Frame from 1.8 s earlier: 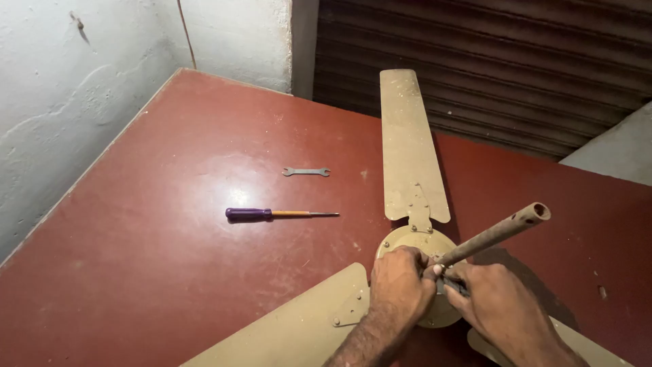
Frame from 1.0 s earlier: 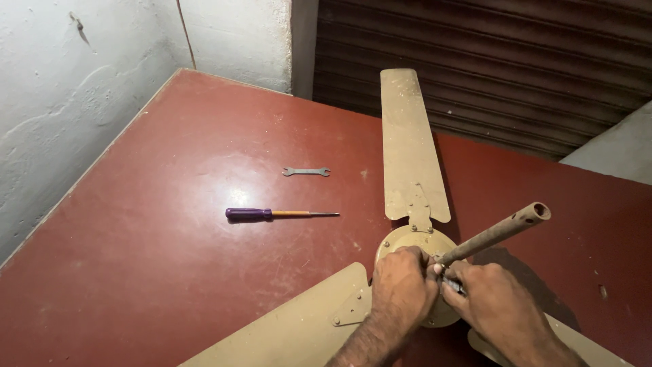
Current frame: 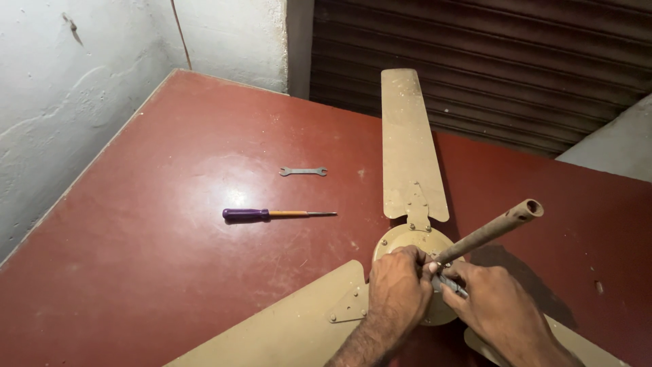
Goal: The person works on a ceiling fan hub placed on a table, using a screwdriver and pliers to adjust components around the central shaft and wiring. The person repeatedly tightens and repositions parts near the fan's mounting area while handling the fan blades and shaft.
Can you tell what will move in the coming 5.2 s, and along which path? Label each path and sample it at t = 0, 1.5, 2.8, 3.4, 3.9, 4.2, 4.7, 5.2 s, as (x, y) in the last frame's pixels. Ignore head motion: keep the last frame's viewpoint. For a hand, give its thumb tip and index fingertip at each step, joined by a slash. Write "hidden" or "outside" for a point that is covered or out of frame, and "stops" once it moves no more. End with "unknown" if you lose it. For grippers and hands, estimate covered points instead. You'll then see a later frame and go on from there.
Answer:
beige three-blade ceiling fan: (421, 271) (427, 273) (435, 281) stops
dark metal pliers: (454, 286) (460, 279) (465, 287) (454, 283) (456, 282) (466, 280) (473, 277) (466, 275)
right hand: (444, 294)/(451, 288) (453, 285)/(461, 276) (451, 291)/(446, 271) (446, 292)/(439, 270) (444, 292)/(442, 273) (450, 289)/(447, 278) (453, 286)/(453, 275) (452, 285)/(452, 273)

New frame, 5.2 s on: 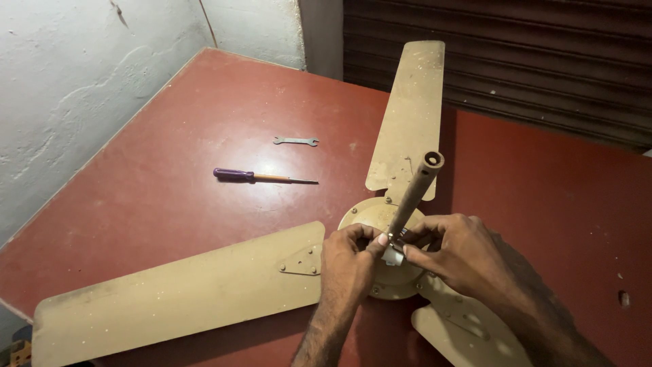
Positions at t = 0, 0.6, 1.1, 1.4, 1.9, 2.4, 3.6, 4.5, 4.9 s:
dark metal pliers: (424, 246) (421, 246) (422, 249) (422, 252) (419, 252) (414, 257) (407, 256) (411, 255) (428, 253)
left hand: (384, 236)/(381, 242) (385, 238)/(383, 242) (385, 237)/(383, 242) (386, 236)/(383, 241) (385, 236)/(382, 240) (385, 237)/(382, 240) (387, 251)/(387, 240) (391, 244)/(386, 234) (386, 239)/(378, 239)
right hand: (405, 253)/(411, 243) (401, 250)/(401, 236) (401, 253)/(403, 239) (402, 256)/(401, 241) (397, 261)/(398, 242) (401, 259)/(400, 247) (398, 261)/(406, 251) (400, 261)/(405, 247) (416, 261)/(413, 244)

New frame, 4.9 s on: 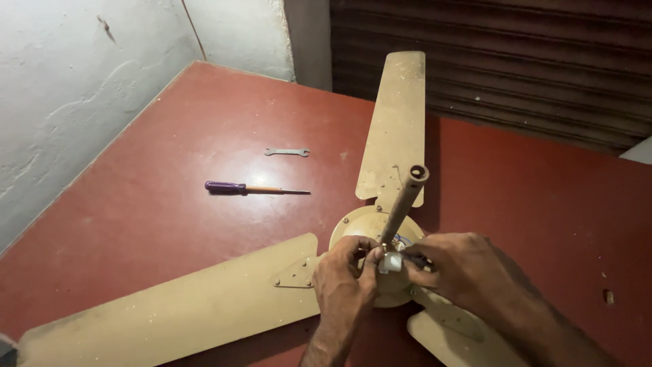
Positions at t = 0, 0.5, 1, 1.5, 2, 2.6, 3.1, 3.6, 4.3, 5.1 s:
dark metal pliers: (419, 261) (417, 258) (415, 257) (419, 255) (416, 259) (308, 206) (261, 150) (256, 125) (251, 127) (273, 116)
thin metal cotter pin: hidden hidden hidden (338, 240) (330, 216) (269, 195) (233, 152) (234, 127) stops
left hand: (377, 249)/(370, 249) (375, 247)/(369, 250) (376, 255)/(376, 244) (343, 222)/(348, 223) (318, 216)/(329, 214) (245, 192)/(262, 193) (217, 149)/(224, 154) (219, 121)/(220, 122) (222, 129)/(221, 128) (220, 114)/(211, 98)
right hand: (408, 269)/(405, 252) (395, 269)/(395, 251) (387, 264)/(384, 241) (389, 262)/(397, 237) (375, 248)/(384, 250) (270, 198)/(277, 204) (233, 147)/(240, 158) (239, 126)/(242, 135) (236, 132)/(243, 140) (263, 118)/(264, 112)

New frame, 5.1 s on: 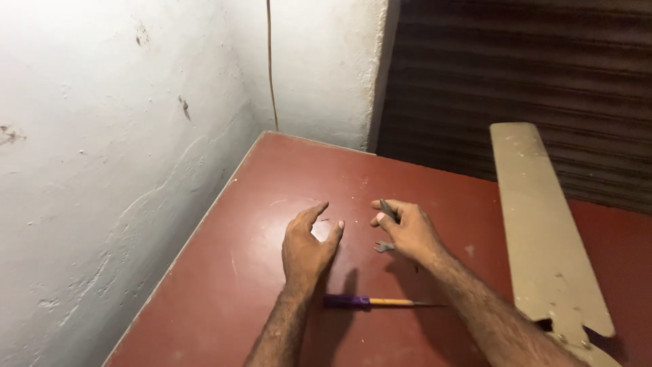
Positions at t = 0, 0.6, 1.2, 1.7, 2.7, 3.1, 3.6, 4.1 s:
beige three-blade ceiling fan: (576, 357) (576, 357) (576, 357) (576, 357) (576, 357) (576, 357) (576, 357) outside
dark metal pliers: (391, 214) outside outside outside outside outside outside outside
left hand: (342, 223)/(326, 202) (487, 274)/(450, 234) (573, 330)/(522, 278) (506, 358)/(456, 308) outside/(452, 346) outside/(469, 366) outside outside
right hand: (382, 218)/(375, 207) (596, 258)/(567, 218) outside outside outside outside/(651, 352) outside outside

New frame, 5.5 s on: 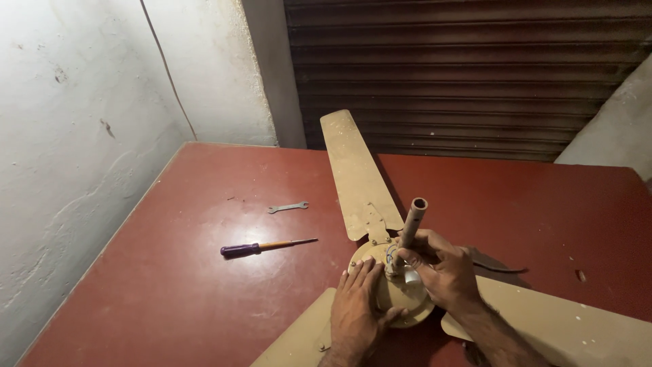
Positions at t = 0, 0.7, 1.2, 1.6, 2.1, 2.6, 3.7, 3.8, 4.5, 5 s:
small silver spanner: (288, 207) (288, 207) (288, 207) (288, 207) (274, 215) (275, 212) (319, 230) (328, 238) (408, 278) (431, 279)
left hand: (404, 311)/(376, 261) (361, 274)/(333, 236) (290, 227)/(278, 210) (263, 218)/(257, 205) (267, 217)/(261, 210) (267, 210)/(263, 208) (310, 214)/(305, 218) (323, 221)/(316, 227) (397, 261)/(394, 240) (396, 277)/(376, 249)
right hand: (401, 253)/(405, 240) (419, 269)/(450, 251) (298, 242)/(303, 238) (280, 213)/(281, 204) (277, 213)/(283, 208) (279, 212)/(285, 207) (317, 238)/(326, 231) (327, 246)/(333, 238) (421, 291)/(424, 286) (437, 287)/(435, 285)

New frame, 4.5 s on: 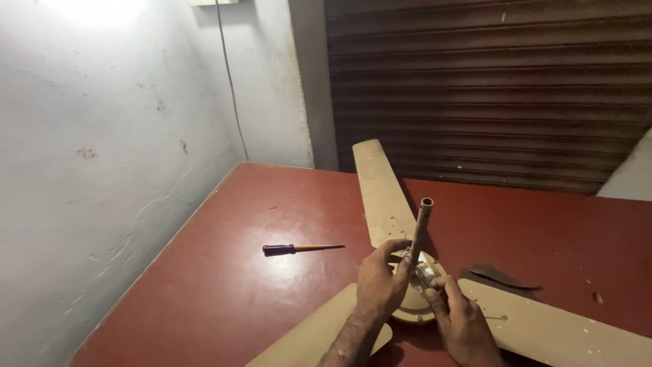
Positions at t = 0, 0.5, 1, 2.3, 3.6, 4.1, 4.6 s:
small silver spanner: (422, 280) (444, 286) (432, 280) (414, 292) stops
left hand: (409, 256)/(407, 241) (409, 274)/(394, 251) (414, 279)/(402, 259) (408, 274)/(404, 259) stops
right hand: (430, 288)/(435, 288) (447, 290)/(448, 292) (438, 289)/(433, 294) (419, 281)/(411, 296) (418, 281)/(419, 304) (418, 278)/(425, 306) (419, 276)/(425, 304)

